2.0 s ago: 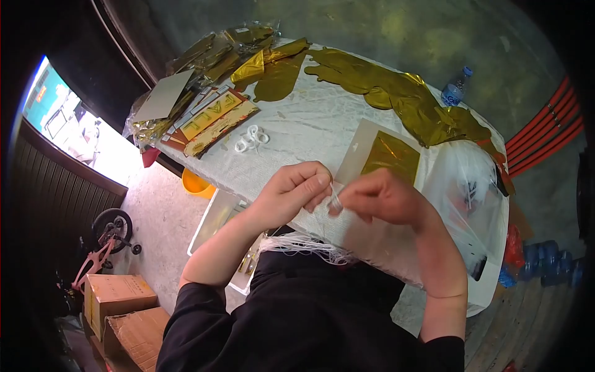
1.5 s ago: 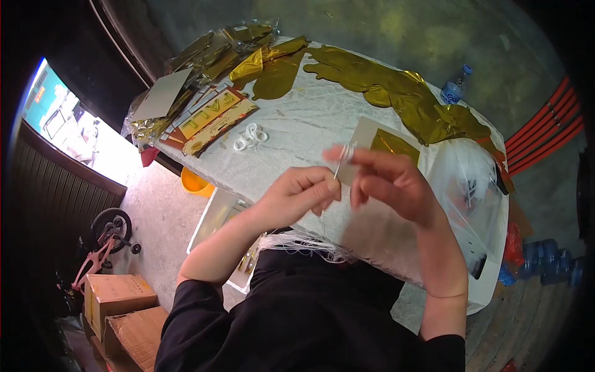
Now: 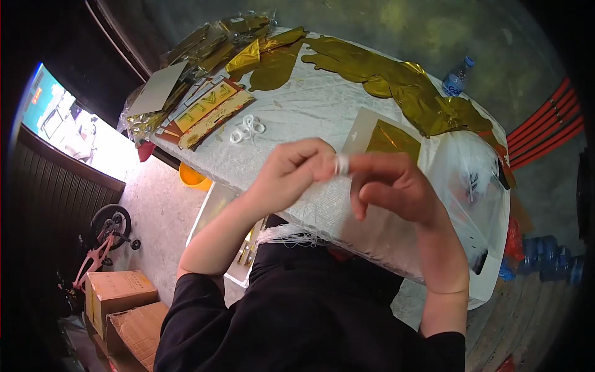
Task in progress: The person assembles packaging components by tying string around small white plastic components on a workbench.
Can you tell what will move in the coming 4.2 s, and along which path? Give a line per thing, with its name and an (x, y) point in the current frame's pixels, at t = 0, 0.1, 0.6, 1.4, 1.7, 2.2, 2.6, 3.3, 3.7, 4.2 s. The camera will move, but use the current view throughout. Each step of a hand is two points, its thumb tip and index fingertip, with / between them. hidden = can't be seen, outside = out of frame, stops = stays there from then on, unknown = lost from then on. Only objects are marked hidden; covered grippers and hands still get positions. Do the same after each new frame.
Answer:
white string: (341, 165) (350, 133) (344, 170) (337, 157) (341, 159) (342, 147) (342, 154) (339, 170) (336, 165) (282, 147)
left hand: (332, 161)/(336, 171) (336, 170)/(338, 181) (331, 157)/(334, 167) (332, 161)/(330, 169) (330, 157)/(333, 171) (333, 167)/(345, 170) (326, 174)/(339, 169) (331, 175)/(337, 166) (327, 169)/(327, 164) (272, 148)/(272, 146)
right hand: (356, 188)/(336, 179) (362, 166)/(343, 155) (359, 174)/(339, 167) (348, 157)/(333, 159) (345, 162)/(335, 169) (349, 156)/(335, 149) (341, 164)/(334, 156) (341, 176)/(340, 176) (343, 164)/(344, 159) (346, 156)/(343, 151)

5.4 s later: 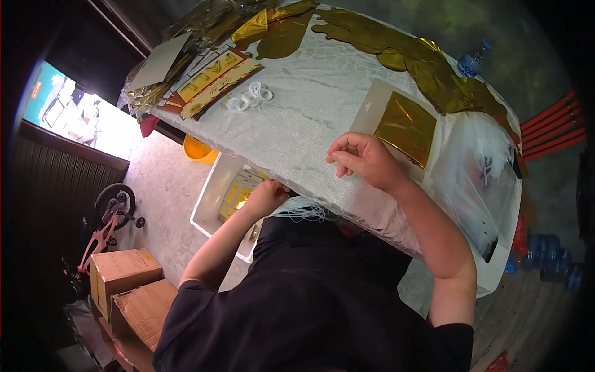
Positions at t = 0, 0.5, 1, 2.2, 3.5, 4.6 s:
white string: hidden hidden (297, 199) (360, 139) (370, 159) (380, 111)
left hand: (286, 196)/(287, 192) (287, 200)/(290, 192) (287, 201)/(285, 201) (347, 128)/(348, 147) (358, 138)/(359, 155) (362, 141)/(362, 154)
right hand: (336, 156)/(330, 155) (335, 156)/(331, 156) (320, 187)/(311, 182) (372, 147)/(348, 141) (391, 158)/(363, 142) (390, 138)/(365, 128)

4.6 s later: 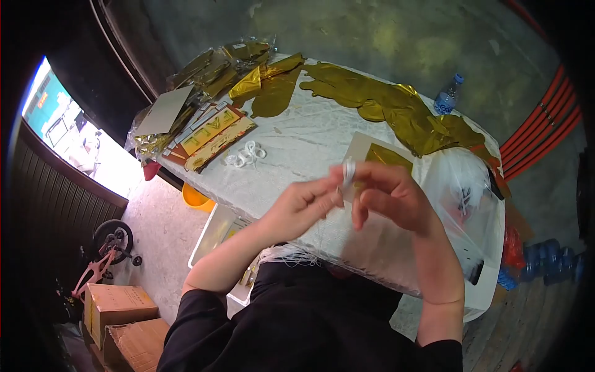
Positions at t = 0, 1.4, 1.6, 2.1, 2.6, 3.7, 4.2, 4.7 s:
white string: (349, 171) (331, 188) (339, 177) (339, 172) (344, 187) (339, 193) (339, 194) (239, 158)
left hand: (336, 197)/(338, 206) (323, 181)/(323, 185) (328, 185)/(331, 191) (323, 180)/(331, 168) (338, 195)/(336, 187) (337, 202)/(333, 195) (330, 203)/(329, 196) (237, 165)/(234, 161)
right hand: (356, 193)/(336, 187) (335, 194)/(332, 203) (343, 181)/(335, 191) (348, 172)/(338, 186) (350, 173)/(343, 198) (341, 182)/(341, 201) (345, 178)/(342, 182) (330, 193)/(325, 195)

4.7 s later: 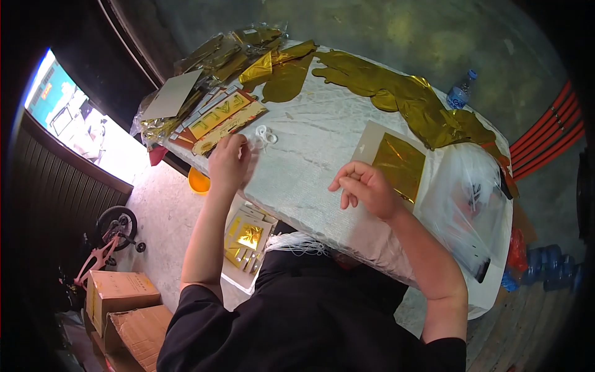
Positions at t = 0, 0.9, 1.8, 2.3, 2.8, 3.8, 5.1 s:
white string: hidden hidden (312, 214) (336, 195) (361, 183) (346, 221) (352, 192)
left hand: (247, 149)/(245, 145) (291, 233)/(291, 231) (307, 212)/(306, 210) (324, 180)/(329, 191) (347, 190)/(344, 206) (321, 187)/(330, 202) (340, 180)/(344, 191)
right hand: (344, 180)/(338, 183) (335, 192)/(332, 195) (320, 227)/(316, 234) (350, 199)/(336, 196) (369, 186)/(353, 184) (361, 218)/(346, 221) (363, 198)/(349, 196)

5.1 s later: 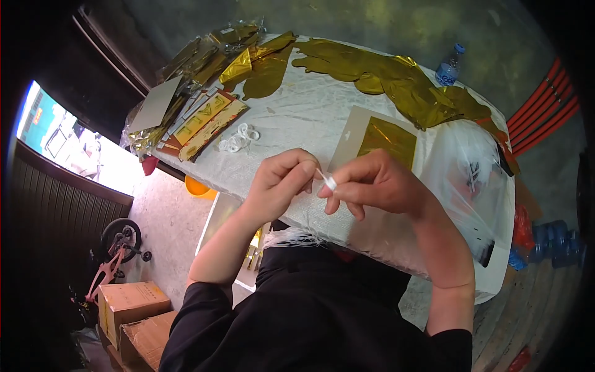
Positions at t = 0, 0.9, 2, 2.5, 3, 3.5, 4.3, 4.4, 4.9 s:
white string: (330, 184) (326, 153) (326, 154) (332, 158) (324, 172) (302, 171) hidden hidden hidden
left hand: (315, 172)/(322, 183) (325, 172)/(330, 180) (322, 171)/(337, 171) (314, 178)/(325, 173) (321, 176)/(324, 167) (293, 167)/(291, 164) (247, 212)/(252, 211) (266, 224)/(269, 221) (298, 227)/(302, 219)
right hand: (342, 189)/(326, 189) (335, 161)/(319, 160) (332, 161)/(318, 157) (334, 169)/(325, 167) (330, 178)/(325, 182) (326, 169)/(325, 165) (316, 187)/(313, 186) stops

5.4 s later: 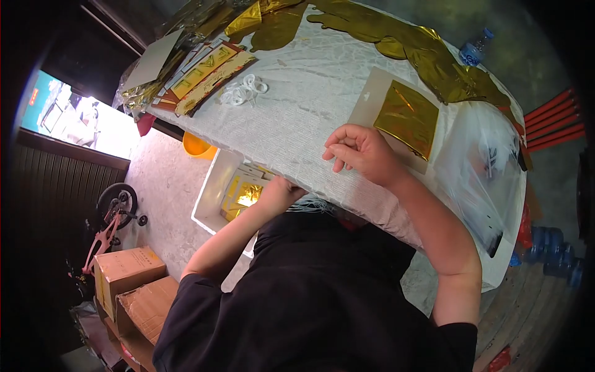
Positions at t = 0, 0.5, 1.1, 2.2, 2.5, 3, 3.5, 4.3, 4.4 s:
white string: hidden hidden (285, 191) (319, 165) (319, 154) (316, 157) (329, 146) (339, 151) (342, 157)
left hand: (306, 192)/(310, 181) (289, 192)/(287, 190) (282, 188)/(278, 184) (312, 169)/(308, 174) (311, 152)/(309, 155) (317, 163)/(318, 158) (290, 201)/(288, 197) (335, 136)/(332, 146) (339, 138)/(338, 149)
right hand: (334, 149)/(328, 147) (332, 150)/(328, 150) (331, 153)/(326, 152) (331, 159)/(334, 167) (331, 157)/(334, 165) (329, 163)/(334, 171) (366, 112)/(362, 123) (350, 149)/(346, 159) (350, 155)/(343, 164)

